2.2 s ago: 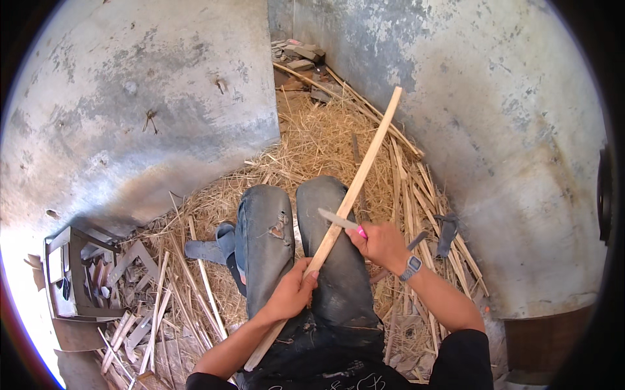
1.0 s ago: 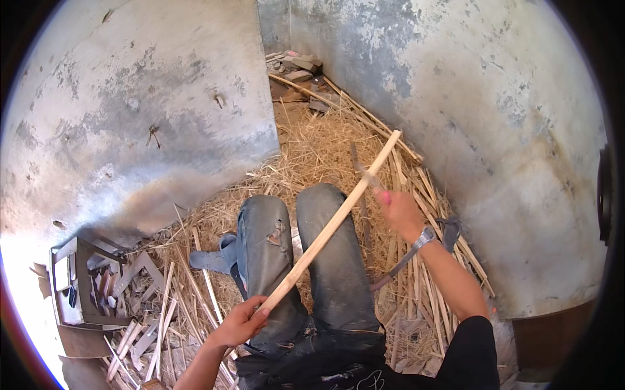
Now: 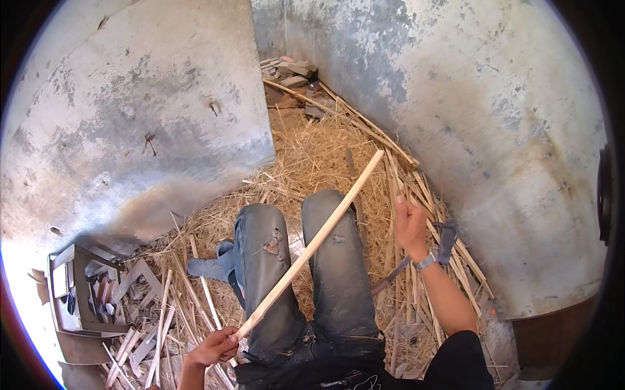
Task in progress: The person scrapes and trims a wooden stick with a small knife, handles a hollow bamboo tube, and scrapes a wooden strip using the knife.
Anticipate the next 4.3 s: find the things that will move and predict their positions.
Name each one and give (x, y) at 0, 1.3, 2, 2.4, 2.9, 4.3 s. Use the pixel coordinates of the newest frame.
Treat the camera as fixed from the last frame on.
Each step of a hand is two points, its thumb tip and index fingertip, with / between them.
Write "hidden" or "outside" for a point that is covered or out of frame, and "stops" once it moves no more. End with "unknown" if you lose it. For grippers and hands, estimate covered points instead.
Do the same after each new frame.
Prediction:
long pale wooden strip: (296, 268) (300, 263) (299, 258) (301, 257) (296, 259) (312, 257)
small knife with pink handle: (400, 193) (340, 240) (342, 234) (388, 185) (344, 231) (332, 249)
left hand: (235, 336)/(246, 339) (240, 332)/(246, 332) (240, 330)/(243, 326) (241, 332)/(244, 322) (236, 332)/(237, 317) (275, 307)/(291, 324)
right hand: (396, 200)/(399, 221) (349, 228)/(364, 235) (352, 223)/(367, 231) (371, 199)/(386, 213) (352, 219)/(369, 228) (330, 257)/(354, 260)

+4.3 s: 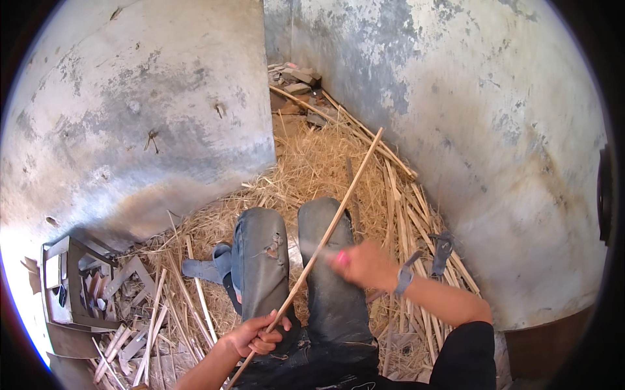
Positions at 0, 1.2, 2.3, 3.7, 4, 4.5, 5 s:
long pale wooden strip: (311, 263) (294, 282) (297, 275) (323, 258) stops
small knife with pink handle: (332, 255) (389, 173) (352, 212) (325, 267) (350, 218) (327, 280) (355, 233)
left hand: (273, 311)/(288, 328) (243, 350)/(239, 360) (240, 331)/(231, 352) (288, 309)/(287, 324) (290, 303)/(289, 320) (296, 299)/(294, 316) (294, 298)/(291, 317)
right hand: (330, 263)/(353, 268) (393, 179)/(391, 178) (364, 216)/(359, 221) (342, 255)/(339, 260) (359, 228)/(350, 216) (345, 269)/(349, 277) (355, 253)/(351, 250)

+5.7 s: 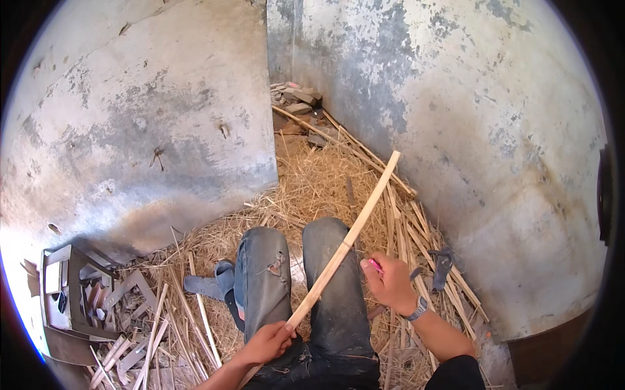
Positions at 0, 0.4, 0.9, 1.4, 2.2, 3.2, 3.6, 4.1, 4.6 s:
long pale wooden strip: (323, 279) (322, 278) (321, 281) (319, 284) (306, 287) (293, 292) (293, 292) stops
small knife with pink handle: (367, 258) (344, 282) (342, 280) (353, 262) (351, 257) (356, 242) (383, 214) (355, 236) (362, 227)
left hand: (291, 324)/(293, 337) (288, 329)/(289, 338) (287, 331)/(287, 340) (283, 333)/(285, 344) (252, 350)/(249, 359) (236, 357)/(231, 364) (235, 355)/(228, 364) (231, 354)/(224, 363) (230, 357)/(224, 364)
right hand: (365, 265)/(368, 269) (342, 282)/(359, 284) (337, 284)/(357, 282) (346, 266)/(364, 270) (349, 254)/(364, 259) (354, 242)/(369, 245) (371, 221)/(382, 231) (356, 229)/(370, 239) (362, 226)/(375, 238)

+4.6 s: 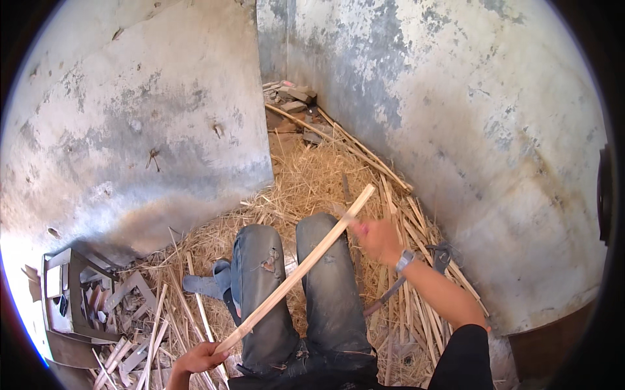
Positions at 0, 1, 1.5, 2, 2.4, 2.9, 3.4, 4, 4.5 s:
long pale wooden strip: (284, 289) (284, 296) (283, 293) (285, 298) (303, 289) (305, 283) (304, 282) (320, 273) (316, 274)
small knife with pink handle: (355, 223) (377, 216) (351, 231) (392, 177) (379, 194) (326, 248) (321, 253) (347, 223) (359, 211)
left hand: (228, 355)/(222, 363) (221, 361)/(215, 374) (224, 361)/(215, 374) (225, 364)/(226, 370) (253, 349)/(244, 364) (257, 345)/(250, 361) (257, 340)/(253, 360) (282, 325)/(278, 345) (285, 333)/(285, 341)
right hand: (355, 222)/(370, 234) (371, 214)/(384, 226) (352, 229)/(371, 237) (392, 181)/(398, 197) (376, 203)/(372, 204) (343, 243)/(332, 231) (331, 249)/(319, 241) (354, 231)/(347, 219) (367, 222)/(362, 208)

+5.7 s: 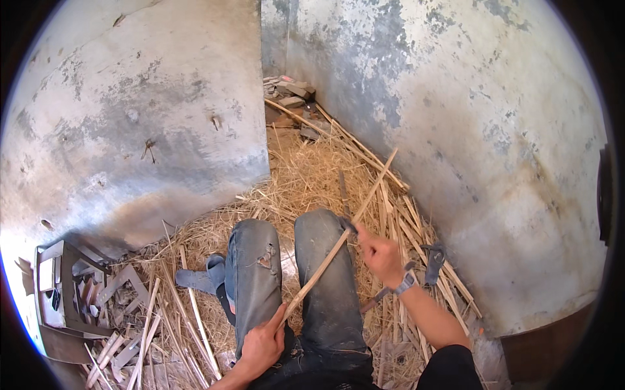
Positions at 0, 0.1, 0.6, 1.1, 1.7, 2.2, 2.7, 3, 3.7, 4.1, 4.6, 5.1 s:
long pale wooden strip: (320, 270) (323, 270) (318, 270) (321, 266) (319, 269) (312, 277) (298, 291) (292, 289) (292, 291) (292, 289) (287, 296) (293, 293)
small knife with pink handle: (357, 232) (380, 213) (341, 251) (326, 276) (361, 255) (344, 252) (388, 199) (366, 213) (347, 245) (347, 249) (391, 201) (360, 214)
left hand: (282, 329)/(283, 305) (285, 326)/(286, 303) (290, 320)/(291, 297) (293, 314)/(292, 300) (286, 321)/(288, 314) (273, 335)/(272, 328) (248, 354)/(247, 338) (243, 356)/(239, 352) (233, 352)/(230, 347) (231, 349)/(229, 341) (229, 349)/(228, 342) (234, 351)/(231, 344)
right hand: (365, 237)/(359, 234) (375, 226)/(370, 221) (349, 256)/(347, 258) (340, 279)/(336, 276) (363, 262)/(362, 261) (348, 256)/(359, 256) (372, 212)/(380, 217) (362, 224)/(371, 225) (354, 240)/(365, 244) (359, 236)/(368, 238) (395, 200)/(393, 193) (365, 221)/(361, 204)

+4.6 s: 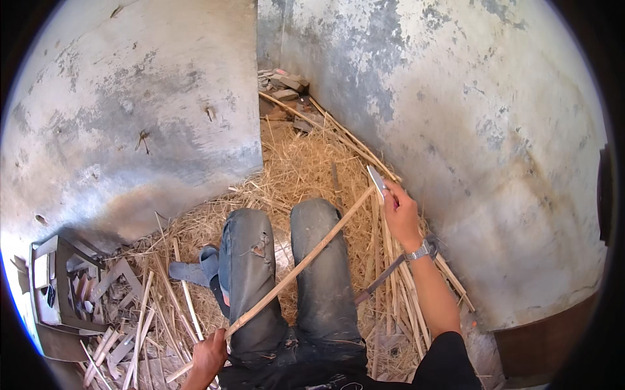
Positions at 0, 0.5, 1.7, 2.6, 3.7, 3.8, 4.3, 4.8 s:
long pale wooden strip: (280, 287) (287, 284) (300, 273) (308, 254) (304, 254) (307, 254) (308, 252) (314, 250)
small knife with pink handle: (384, 191) (354, 203) (356, 208) (317, 242) (316, 256) (318, 253) (315, 229) (346, 195)
left hand: (223, 341)/(222, 334) (228, 343)/(226, 335) (252, 332)/(248, 328) (285, 295)/(280, 295) (298, 289)/(300, 298) (301, 287)/(302, 297) (304, 284)/(306, 292) (308, 283)/(310, 292)
right hand: (388, 190)/(386, 183) (358, 211)/(354, 194) (361, 214)/(356, 198) (328, 245)/(317, 231) (328, 260)/(319, 257) (332, 254)/(324, 252) (325, 237)/(311, 222) (346, 202)/(342, 189)

